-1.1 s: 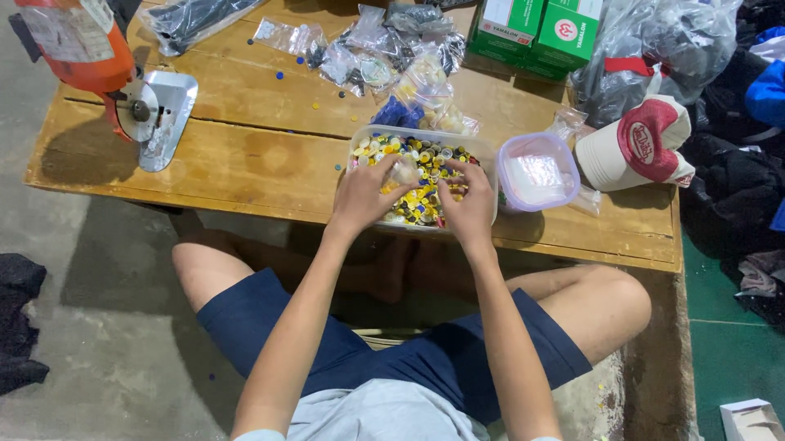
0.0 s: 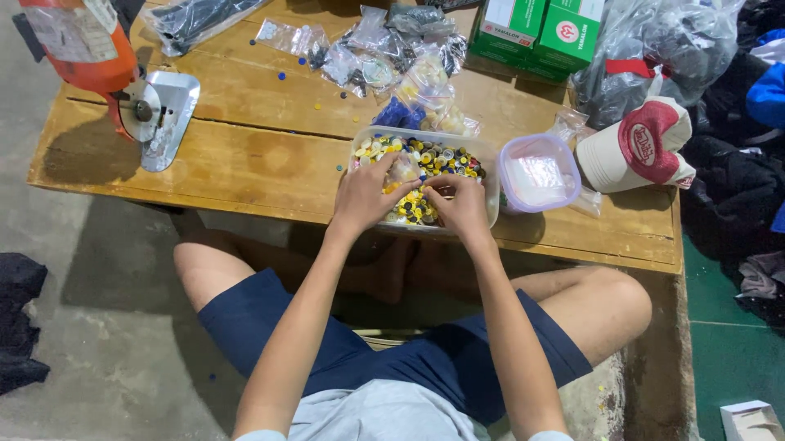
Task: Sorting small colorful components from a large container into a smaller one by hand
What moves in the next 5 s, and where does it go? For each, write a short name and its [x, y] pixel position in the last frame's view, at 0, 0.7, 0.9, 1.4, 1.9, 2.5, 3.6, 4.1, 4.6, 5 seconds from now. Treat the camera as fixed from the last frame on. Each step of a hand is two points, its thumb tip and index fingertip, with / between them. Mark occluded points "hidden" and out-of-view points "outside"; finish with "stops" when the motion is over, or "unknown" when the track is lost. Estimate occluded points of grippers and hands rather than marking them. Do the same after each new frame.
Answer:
small clear plastic bag of yellow buttons: [400, 174] [400, 173] [402, 174] [404, 183] [405, 186] [406, 188] [405, 193] [402, 190] [392, 166] [397, 174]
left hand: [415, 183]/[401, 158] [412, 188]/[402, 158] [413, 188]/[403, 160] [416, 201]/[415, 164] [415, 202]/[418, 166] [413, 205]/[418, 169] [410, 210]/[421, 179] [415, 206]/[418, 173] [408, 166]/[400, 145] [410, 173]/[405, 159]
right hand: [427, 190]/[423, 181] [419, 198]/[419, 198] [417, 195]/[414, 194] [427, 182]/[427, 170] [428, 185]/[416, 168] [424, 191]/[418, 184] [419, 202]/[413, 194] [410, 194]/[414, 188] [421, 206]/[417, 194] [402, 209]/[402, 196]

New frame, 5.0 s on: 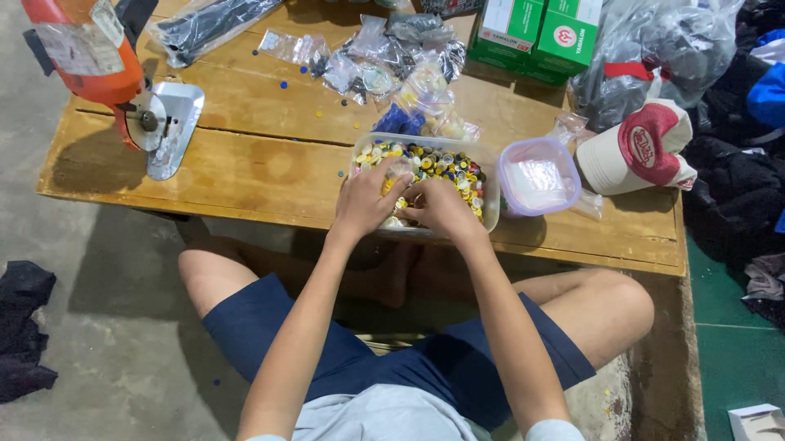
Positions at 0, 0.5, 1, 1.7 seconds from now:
left hand: [408, 178]/[403, 164] [405, 196]/[406, 168] [398, 196]/[408, 167] [396, 194]/[404, 167]
right hand: [402, 213]/[402, 201] [415, 188]/[414, 175] stops

